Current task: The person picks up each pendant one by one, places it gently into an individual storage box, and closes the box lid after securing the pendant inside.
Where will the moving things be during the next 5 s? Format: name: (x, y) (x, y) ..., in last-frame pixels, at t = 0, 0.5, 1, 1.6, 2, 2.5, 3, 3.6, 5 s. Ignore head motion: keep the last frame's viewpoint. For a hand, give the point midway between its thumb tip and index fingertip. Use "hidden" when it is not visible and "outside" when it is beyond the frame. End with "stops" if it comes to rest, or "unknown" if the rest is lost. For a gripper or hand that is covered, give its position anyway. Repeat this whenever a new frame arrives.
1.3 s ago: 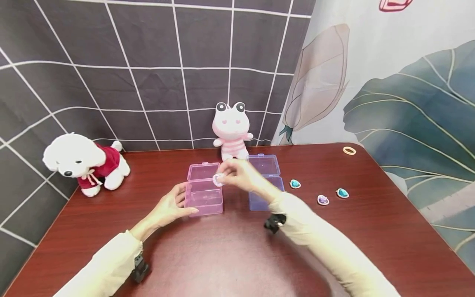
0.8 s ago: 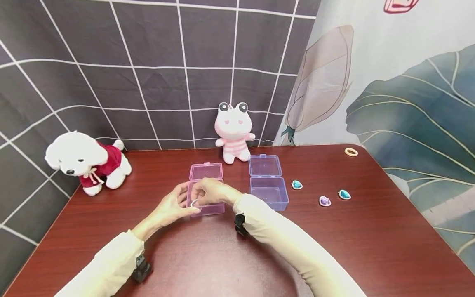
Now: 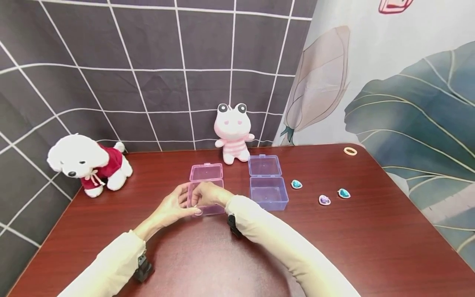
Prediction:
purple heart pendant: (324, 200) (324, 200) (325, 200) (323, 201) (310, 182) (209, 184) (198, 194) (197, 197) (199, 198)
left hand: (199, 198) (199, 198) (199, 199) (199, 199) (198, 199) (199, 199) (199, 199) (199, 199) (241, 188)
right hand: (199, 208) (236, 171) (325, 195) (326, 201) (312, 180) (213, 181) (202, 192) (199, 195) (298, 164)

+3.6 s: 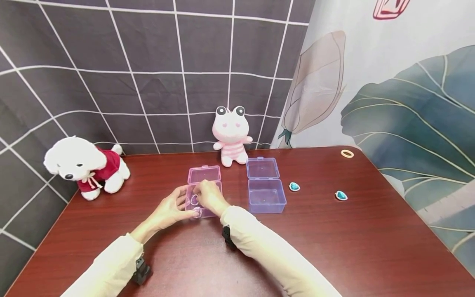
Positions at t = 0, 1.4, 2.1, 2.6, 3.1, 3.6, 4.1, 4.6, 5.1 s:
teal heart pendant: (341, 196) (341, 196) (341, 196) (342, 195) (342, 195) (336, 196) (298, 198) (258, 201) (257, 206)
left hand: (197, 201) (239, 189) (258, 193) stops
right hand: (197, 197) (296, 166) unknown

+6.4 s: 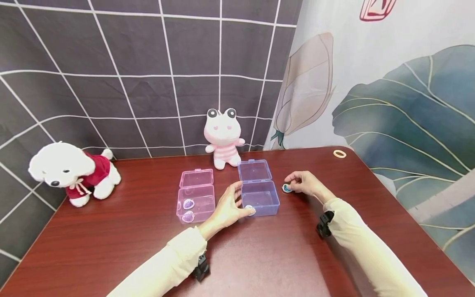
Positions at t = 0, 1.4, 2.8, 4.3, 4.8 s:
teal heart pendant: (286, 188) (253, 190) (248, 197) stops
right hand: (291, 186) (257, 189) (255, 199) (278, 181) (278, 191)

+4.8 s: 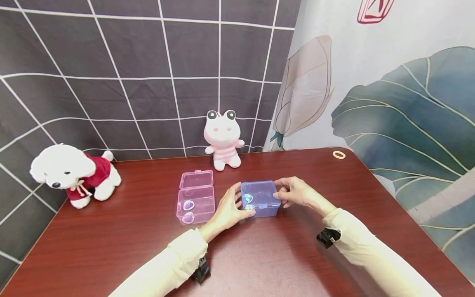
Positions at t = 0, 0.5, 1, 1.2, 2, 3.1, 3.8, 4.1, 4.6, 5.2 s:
left hand: (250, 198) (251, 198) (250, 194) (247, 190) (186, 205) (188, 206) (188, 206) (188, 206) (188, 206) (187, 200)
right hand: (277, 192) (277, 192) (276, 193) (278, 190) (219, 172) (214, 171) (213, 198) (214, 201) stops

